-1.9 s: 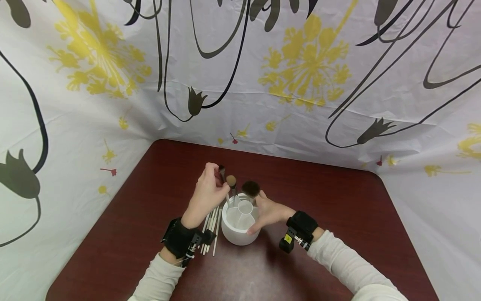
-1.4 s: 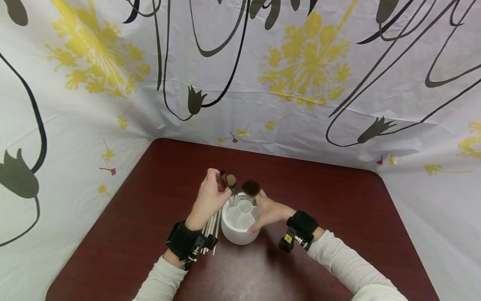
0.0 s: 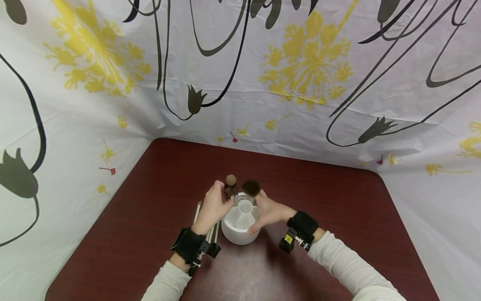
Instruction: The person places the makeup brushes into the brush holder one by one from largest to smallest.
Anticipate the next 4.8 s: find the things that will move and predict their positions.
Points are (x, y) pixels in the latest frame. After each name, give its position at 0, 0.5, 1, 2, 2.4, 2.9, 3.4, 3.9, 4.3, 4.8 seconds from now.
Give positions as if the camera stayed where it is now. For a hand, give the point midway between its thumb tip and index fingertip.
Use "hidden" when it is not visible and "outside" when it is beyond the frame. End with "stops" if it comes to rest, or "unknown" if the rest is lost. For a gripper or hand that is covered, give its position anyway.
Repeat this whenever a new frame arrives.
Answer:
medium dark-bristled makeup brush: (232, 201) (241, 196) stops
left hand: (230, 196) (231, 200) (210, 195) (203, 202) (203, 206) (210, 210) stops

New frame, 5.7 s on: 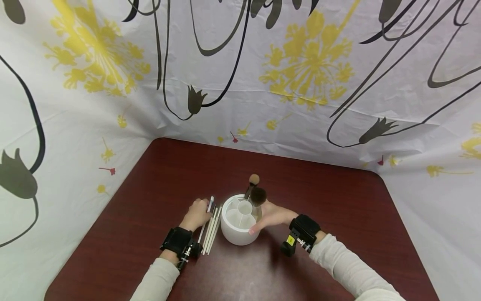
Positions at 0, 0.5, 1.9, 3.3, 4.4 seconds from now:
slim brush with pale blue tip: (206, 219) (206, 214) (220, 188) (228, 195) (231, 200)
left hand: (212, 212) (212, 203) (219, 180) (230, 191) (232, 196)

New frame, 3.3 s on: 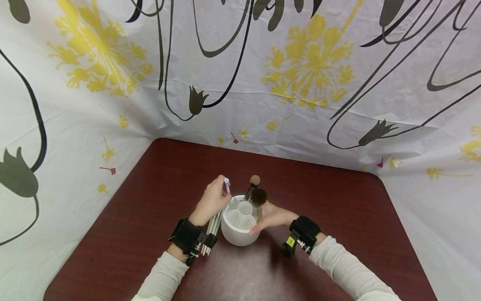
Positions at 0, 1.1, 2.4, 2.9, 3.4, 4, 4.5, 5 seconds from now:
left hand: (231, 191) (233, 196) (220, 207) (222, 212) (221, 212) (220, 212) (220, 209) (219, 200)

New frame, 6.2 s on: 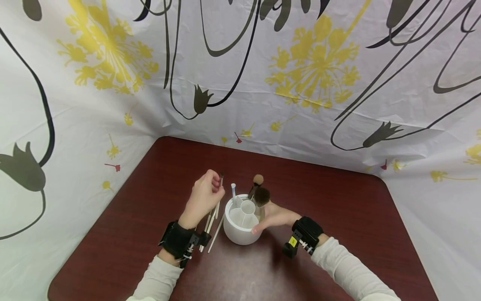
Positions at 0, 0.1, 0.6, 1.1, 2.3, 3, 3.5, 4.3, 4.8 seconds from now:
thin white brush with dark tip: (219, 198) (219, 197) (225, 192) (228, 190) (230, 197) stops
left hand: (222, 186) (223, 185) (227, 183) (229, 181) (228, 193) (232, 195) (226, 196) (224, 221) (215, 214)

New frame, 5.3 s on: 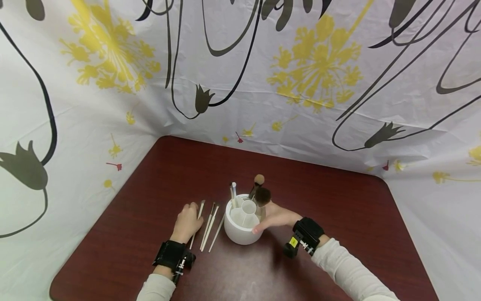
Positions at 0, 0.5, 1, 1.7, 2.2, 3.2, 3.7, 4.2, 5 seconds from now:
white eyeshadow brush with brown tip: (196, 225) (196, 225) (197, 223) (205, 208) (215, 195) (226, 182) (229, 186) (231, 190) (236, 195)
left hand: (201, 214) (200, 217) (201, 217) (208, 202) (218, 192) (226, 182) (228, 186) (230, 190) (232, 195)

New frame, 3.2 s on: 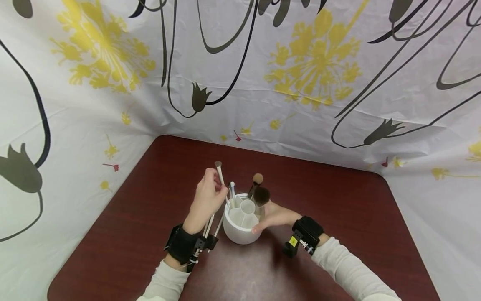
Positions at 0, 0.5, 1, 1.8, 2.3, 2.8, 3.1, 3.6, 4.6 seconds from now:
white eyeshadow brush with brown tip: (223, 184) (226, 188) (228, 193) (233, 198) (238, 194) stops
left hand: (224, 182) (226, 186) (228, 190) (230, 195) (225, 196) (221, 197) (219, 198) (217, 198) (212, 202)
right hand: (250, 216) (250, 215) (250, 216) (251, 217) (249, 216) (262, 211) (260, 210) (257, 212) (253, 212)

